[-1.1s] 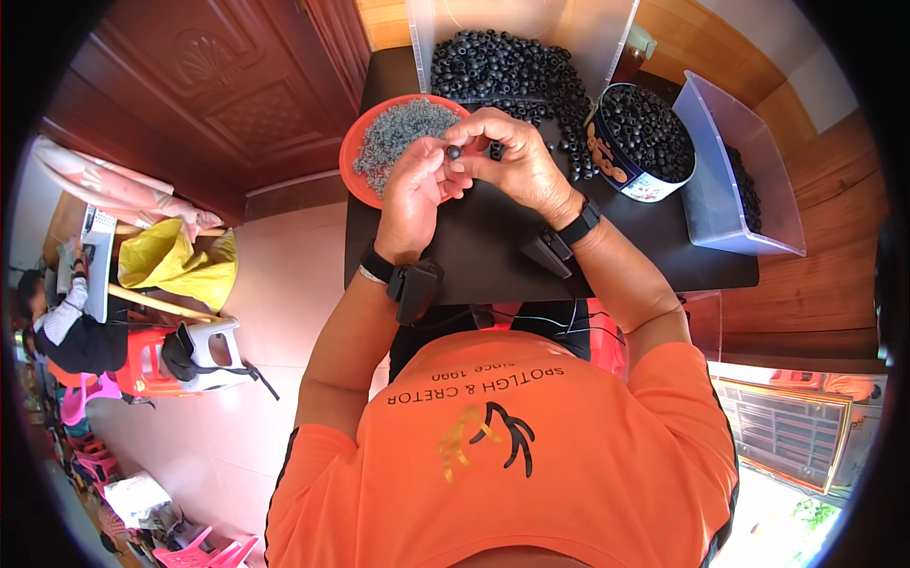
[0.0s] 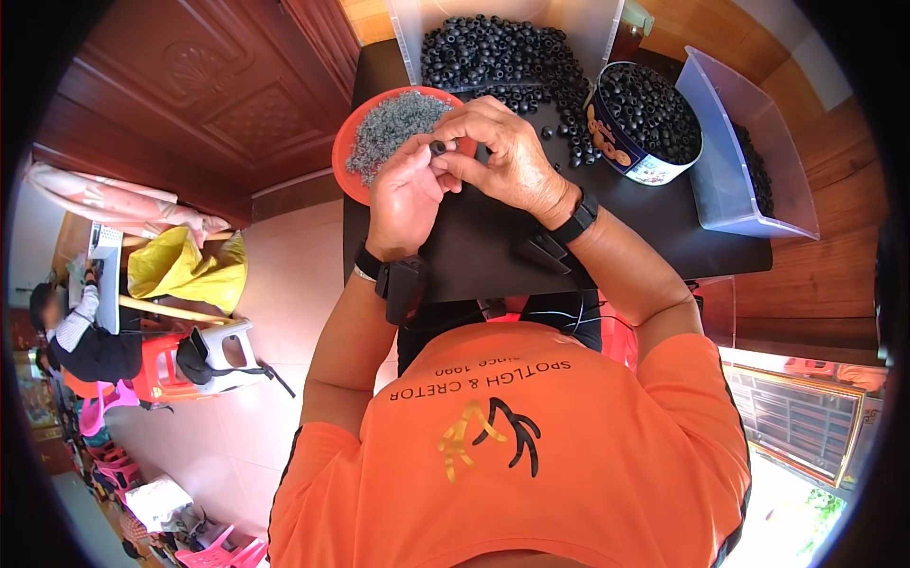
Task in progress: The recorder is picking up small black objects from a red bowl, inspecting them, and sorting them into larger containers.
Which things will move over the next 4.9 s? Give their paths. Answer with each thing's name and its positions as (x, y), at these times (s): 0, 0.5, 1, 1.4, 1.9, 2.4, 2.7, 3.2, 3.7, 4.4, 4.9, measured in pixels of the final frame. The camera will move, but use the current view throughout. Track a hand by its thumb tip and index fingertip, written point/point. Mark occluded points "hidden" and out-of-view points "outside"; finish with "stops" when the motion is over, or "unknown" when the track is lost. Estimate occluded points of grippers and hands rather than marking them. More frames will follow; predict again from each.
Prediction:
small black plastic cap: (438, 146) (442, 147) (369, 128) (374, 129) (399, 134) (427, 137) (433, 139) (429, 142) (416, 137) stops
left hand: (417, 147)/(441, 142) (426, 147)/(447, 144) (353, 134)/(374, 132) (360, 133)/(378, 131) (380, 138)/(399, 138) (409, 140)/(429, 143) (414, 141)/(436, 148) (410, 138)/(432, 143) (402, 139)/(420, 141) stops
right hand: (450, 160)/(439, 134) (455, 156)/(436, 136) (456, 135)/(448, 127) (440, 167)/(436, 162) (449, 128)/(439, 121) (447, 123)/(436, 116) (444, 132)/(431, 126) (436, 153)/(422, 135) (508, 76)/(506, 68) (515, 97)/(507, 90) (500, 106)/(489, 101)

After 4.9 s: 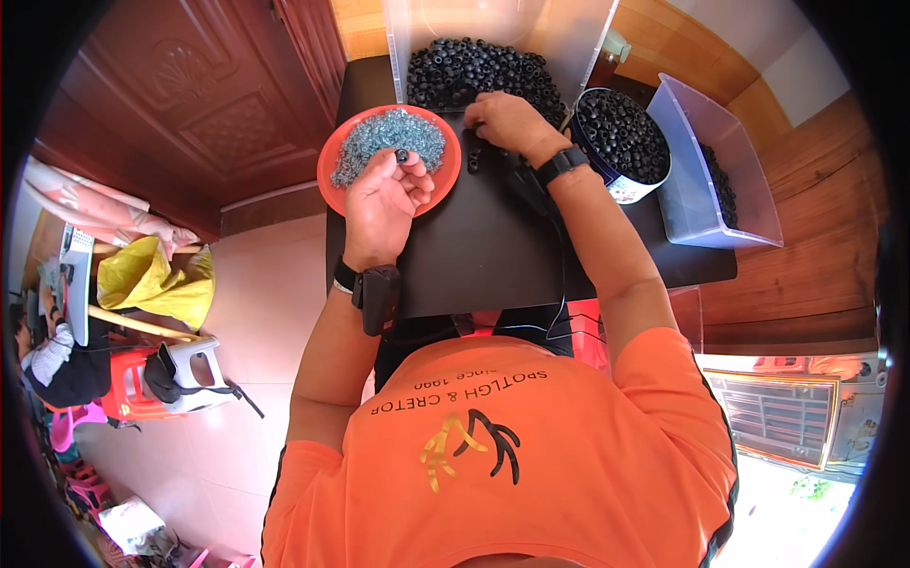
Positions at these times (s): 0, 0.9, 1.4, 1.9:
tiny translucent blue insert: hidden hidden (437, 124) (422, 149)
left hand: (385, 156)/(401, 162) (383, 155)/(400, 160) (392, 160)/(411, 161) (397, 161)/(420, 166)
right hand: (478, 128)/(468, 122) (477, 120)/(481, 115) (447, 128)/(437, 120) (432, 152)/(420, 144)

